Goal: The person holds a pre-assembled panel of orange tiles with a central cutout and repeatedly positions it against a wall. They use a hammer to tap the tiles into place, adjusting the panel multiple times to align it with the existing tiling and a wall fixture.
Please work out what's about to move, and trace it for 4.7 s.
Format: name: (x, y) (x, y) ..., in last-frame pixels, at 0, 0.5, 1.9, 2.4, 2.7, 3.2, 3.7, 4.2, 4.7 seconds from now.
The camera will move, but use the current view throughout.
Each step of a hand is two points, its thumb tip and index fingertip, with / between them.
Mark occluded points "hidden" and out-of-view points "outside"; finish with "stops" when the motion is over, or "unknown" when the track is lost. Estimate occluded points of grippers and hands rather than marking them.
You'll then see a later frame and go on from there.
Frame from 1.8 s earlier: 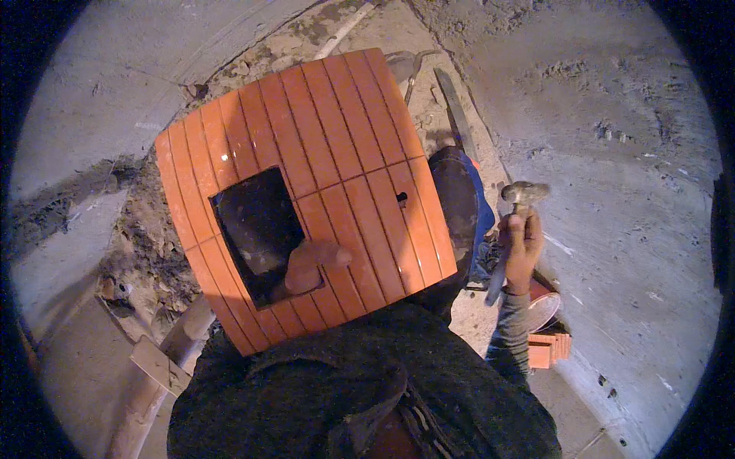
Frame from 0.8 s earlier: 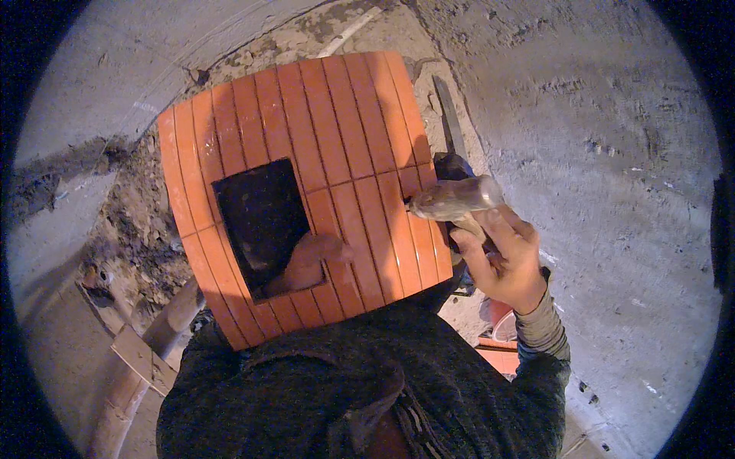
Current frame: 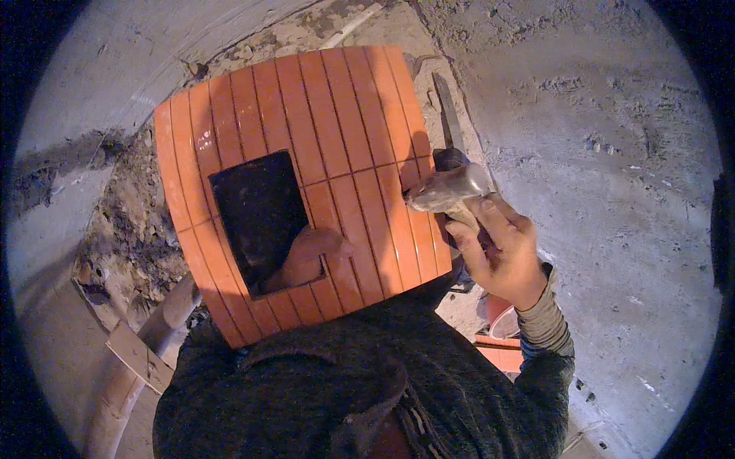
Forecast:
small hammer with wooden handle: (455, 201) (454, 204) (459, 213) (457, 209) (455, 209) (450, 217) (462, 220) (451, 215) (447, 225)
right hand: (456, 233)/(459, 197) (454, 233)/(457, 207) (452, 241)/(459, 211) (454, 238)/(464, 209) (453, 237)/(461, 200) (449, 245)/(455, 215) (456, 248)/(464, 217) (451, 247)/(460, 218) (447, 251)/(456, 228)

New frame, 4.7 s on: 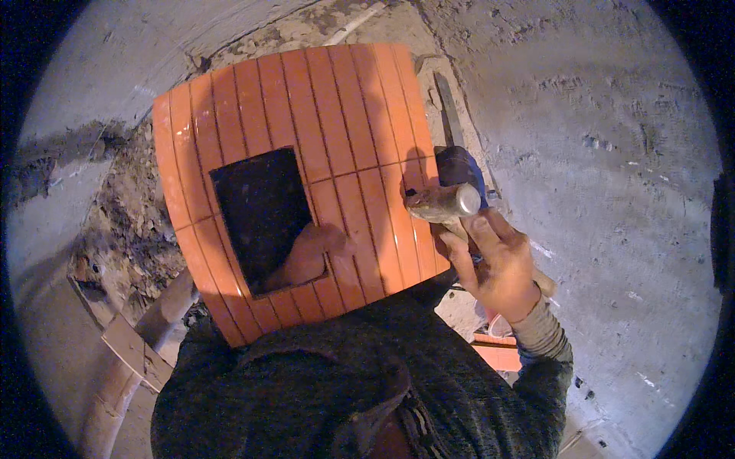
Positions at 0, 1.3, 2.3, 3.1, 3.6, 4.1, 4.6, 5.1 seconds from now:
orange tile with rectangular cutout: hidden hidden (312, 179) (145, 22) hidden hidden hidden hidden
small hammer with wooden handle: (451, 216) (453, 205) (492, 148) hidden hidden hidden hidden hidden
right hand: (451, 241)/(460, 218) (451, 235)/(459, 207) (488, 160)/(486, 154) outside unknown

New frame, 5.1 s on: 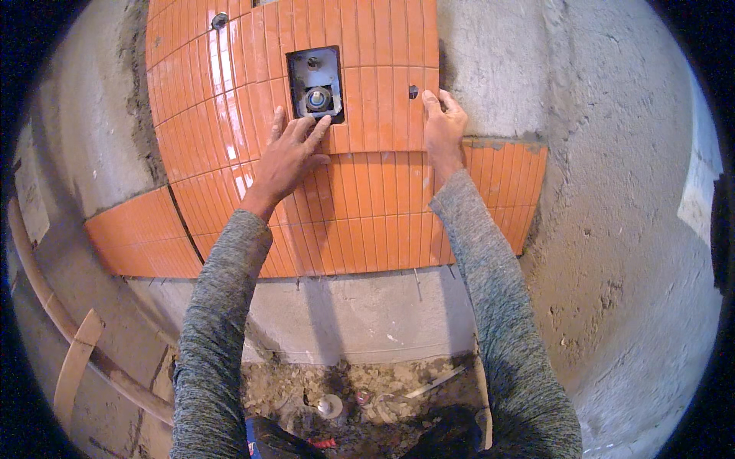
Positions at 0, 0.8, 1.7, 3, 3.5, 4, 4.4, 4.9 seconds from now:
left hand: (325, 158)/(328, 116) (330, 159)/(323, 113) (329, 152)/(300, 89) (325, 151)/(304, 111) (326, 149)/(308, 118) stops

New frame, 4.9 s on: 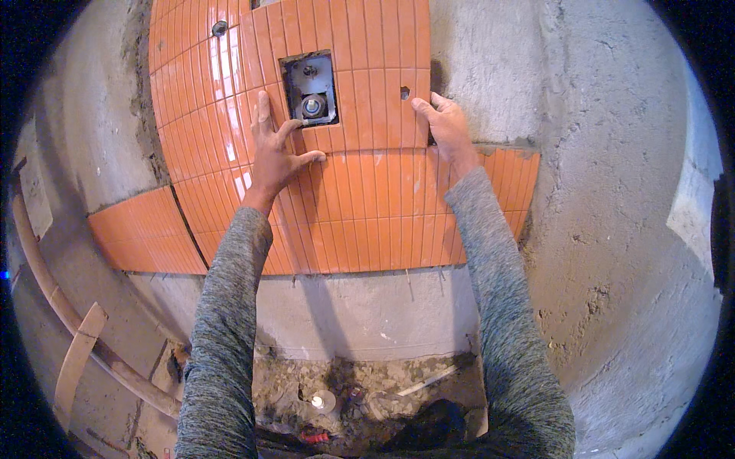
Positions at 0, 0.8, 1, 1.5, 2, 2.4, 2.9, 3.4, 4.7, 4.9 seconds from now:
orange tile with rectangular cutout: (347, 69) (346, 71) (348, 70) (350, 70) (347, 70) (344, 69) (346, 69) (358, 108) (352, 413) (358, 418)
left hand: (322, 153)/(302, 124) (322, 152)/(303, 122) (324, 152)/(304, 122) (323, 151)/(304, 122) (320, 152)/(301, 122) (319, 155)/(299, 124) (321, 151)/(306, 121) (264, 180)/(231, 139) (358, 441)/(371, 423) (359, 443)/(372, 424)
right hand: (415, 100)/(407, 97) (414, 97)/(405, 95) (413, 97)/(409, 92) (415, 100)/(410, 96) (410, 100)/(405, 95) (404, 103)/(400, 96) (406, 99)/(402, 89) (436, 148)/(433, 135) outside outside

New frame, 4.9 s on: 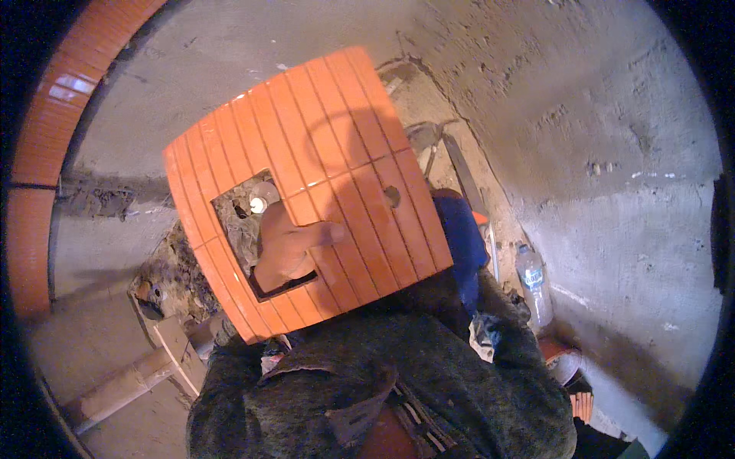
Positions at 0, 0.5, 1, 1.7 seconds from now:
orange tile with rectangular cutout: (305, 193) (312, 199) (315, 219) (333, 226)
left hand: (334, 234)/(333, 189) (336, 244)/(341, 204) (353, 258)/(362, 221) (362, 260)/(382, 233)
right hand: (451, 226)/(458, 218) (444, 268)/(451, 263) (462, 229)/(466, 226) (457, 254)/(458, 228)

